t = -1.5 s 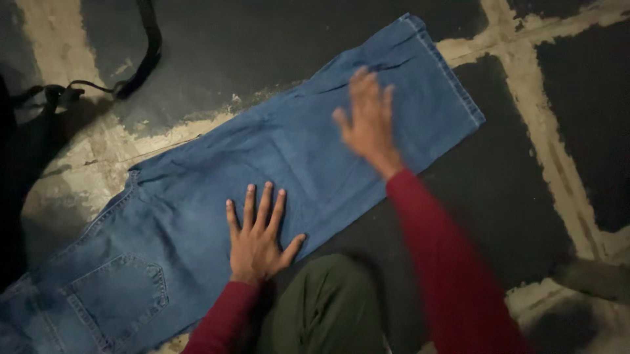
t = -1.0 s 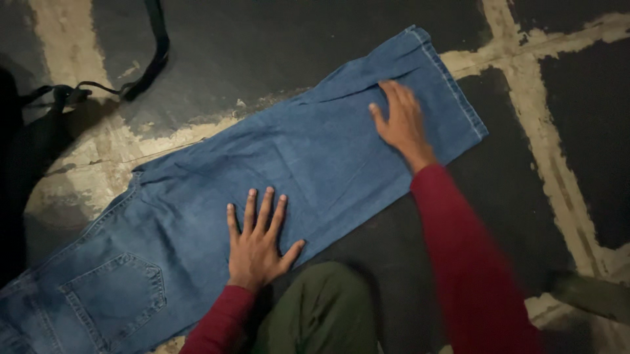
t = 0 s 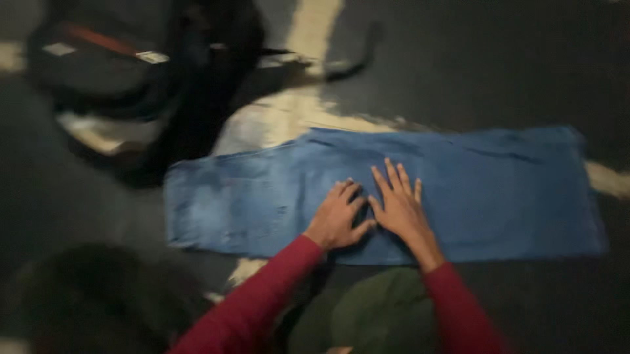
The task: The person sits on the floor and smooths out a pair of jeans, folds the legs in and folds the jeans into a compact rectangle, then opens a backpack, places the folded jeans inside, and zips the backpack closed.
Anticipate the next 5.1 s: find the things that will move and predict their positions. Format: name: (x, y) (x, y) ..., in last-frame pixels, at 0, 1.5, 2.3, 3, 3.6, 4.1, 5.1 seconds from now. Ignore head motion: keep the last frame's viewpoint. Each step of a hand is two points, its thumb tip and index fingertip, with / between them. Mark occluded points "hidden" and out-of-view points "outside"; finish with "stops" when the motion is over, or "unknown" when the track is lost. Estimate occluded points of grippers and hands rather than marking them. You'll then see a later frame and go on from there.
black backpack with orange trim: (138, 74) (128, 76) (143, 61) (124, 58) (129, 64) (139, 69) (109, 78)
left hand: (375, 224)/(368, 191) (204, 170)/(188, 137) (103, 150)/(112, 155) (90, 118)/(96, 124) (46, 109)/(78, 100) (98, 120)/(114, 114) (67, 138)/(82, 137)
right hand: (373, 200)/(378, 167) (243, 220)/(247, 186) (177, 83)/(221, 81) (178, 91)/(175, 97) (185, 127)/(192, 128) (165, 137)/(206, 102) (75, 147)/(49, 135)

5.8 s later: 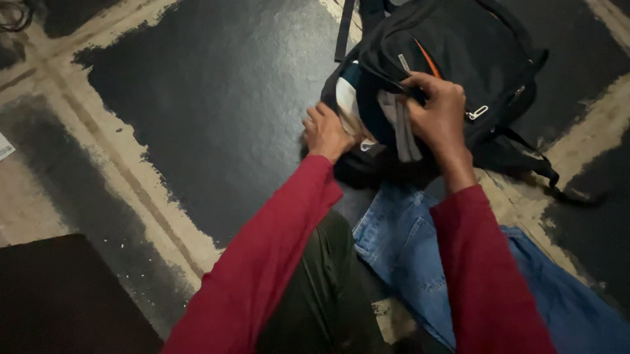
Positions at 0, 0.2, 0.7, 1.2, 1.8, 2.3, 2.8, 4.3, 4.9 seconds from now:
black backpack with orange trim: (438, 79) (436, 82) (433, 87) (434, 96) (427, 84) (429, 92) (422, 86) (493, 144) (493, 144)
left hand: (359, 137)/(322, 101) (388, 125)/(365, 79) (389, 135)/(384, 101) (380, 135)/(383, 116) (371, 152)/(367, 110) (366, 156)/(366, 125) (405, 180)/(434, 148) outside/(598, 350) outside
right hand: (402, 96)/(405, 79) (408, 96)/(408, 76) (404, 114)/(393, 98) (358, 120)/(359, 116) (395, 138)/(395, 104) (386, 151)/(387, 116) (425, 203)/(447, 177) (539, 350)/(558, 336) outside

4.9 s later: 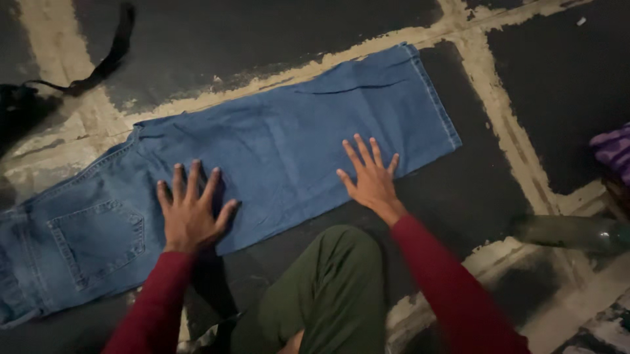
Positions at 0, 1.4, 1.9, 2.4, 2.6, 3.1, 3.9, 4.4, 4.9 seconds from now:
left hand: (235, 201)/(217, 169) (308, 162)/(294, 127) (302, 165)/(290, 128) (304, 161)/(292, 125) (305, 164)/(292, 128) (327, 147)/(322, 119) (386, 96)/(364, 62) (405, 89)/(398, 56) (385, 114)/(383, 83)
right hand: (341, 172)/(348, 143) (338, 94)/(348, 64) (329, 100)/(345, 63) (358, 71)/(386, 42) (358, 66)/(387, 41) (341, 143)/(355, 112) (337, 144)/(356, 113) (339, 151)/(353, 114) (340, 148)/(356, 122)

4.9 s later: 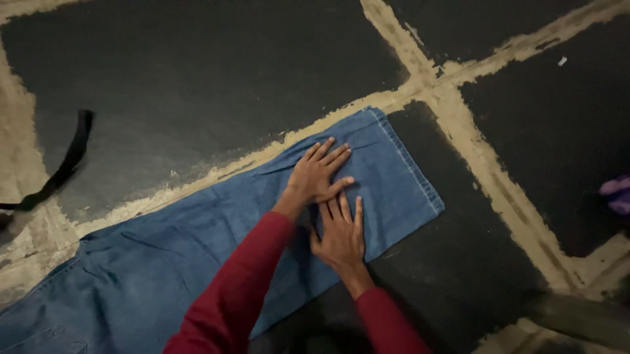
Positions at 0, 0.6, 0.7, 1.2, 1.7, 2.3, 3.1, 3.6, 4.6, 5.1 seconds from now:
blue jeans: (192, 265) (192, 265) (192, 265) (192, 265) (192, 265) (192, 265) (171, 265) (95, 246) (169, 275) (179, 283)
left hand: (353, 182)/(348, 149) (349, 174)/(334, 138) (348, 168)/(335, 133) (333, 164)/(328, 131) (254, 264)/(241, 223) (153, 286)/(134, 255) outside outside (226, 273)/(206, 242) (225, 271)/(207, 239)
right hand: (309, 226)/(322, 195) (311, 215)/(327, 185) (313, 217)/(326, 184) (308, 216)/(321, 183) (303, 217)/(315, 184) (320, 205)/(323, 179) (318, 151)/(311, 131) (364, 142)/(360, 123) (376, 147)/(405, 132) (407, 136)/(433, 113)

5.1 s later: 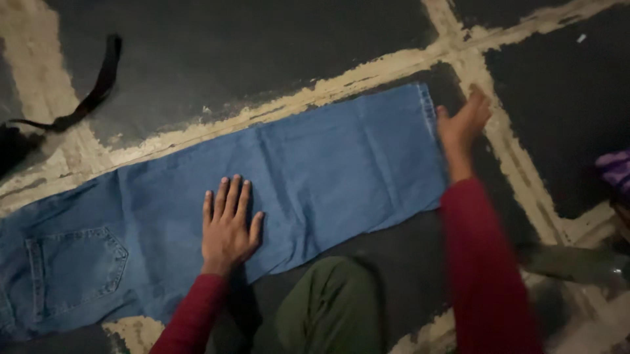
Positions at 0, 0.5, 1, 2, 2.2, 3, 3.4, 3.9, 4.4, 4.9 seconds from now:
left hand: (260, 213)/(246, 181) (262, 214)/(249, 180) (259, 217)/(245, 182) (269, 220)/(264, 187) (310, 235)/(302, 195) (154, 283)/(130, 237) (159, 293)/(131, 244) (173, 295)/(151, 246) (177, 290)/(162, 242) (112, 289)/(67, 243)
right hand: (442, 107)/(474, 87) (372, 178)/(388, 148) (259, 217)/(252, 178) (308, 211)/(311, 174) (306, 212)/(308, 176) (218, 226)/(213, 198) (167, 261)/(162, 220) (280, 191)/(289, 155) (324, 188)/(336, 155) (189, 249)/(188, 215)

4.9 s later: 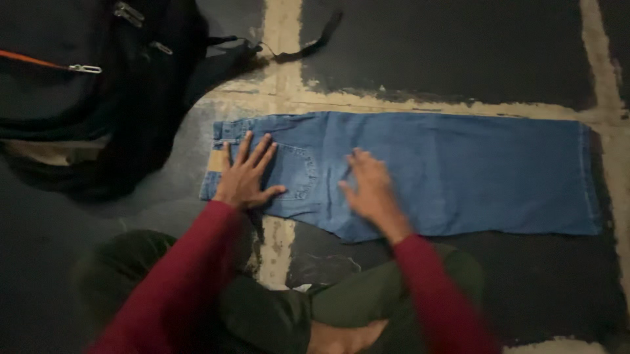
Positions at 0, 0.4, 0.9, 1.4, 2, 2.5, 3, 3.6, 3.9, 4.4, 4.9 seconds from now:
left hand: (287, 190)/(273, 143) (262, 166)/(253, 128) (234, 135)/(220, 122) (245, 150)/(246, 123) (304, 217)/(310, 172) (323, 203)/(318, 161) (319, 163)/(320, 138) (323, 167)/(325, 126) (331, 202)/(327, 152) (337, 196)/(336, 162) (304, 182)/(299, 146)
right hand: (344, 186)/(352, 160) (310, 201)/(327, 165) (308, 203)/(329, 166) (305, 210)/(331, 167) (326, 226)/(335, 169) (323, 173)/(320, 149) (325, 166)/(328, 138) (334, 169)/(342, 127) (334, 201)/(341, 162) (335, 201)/(340, 162) (330, 205)/(337, 167)

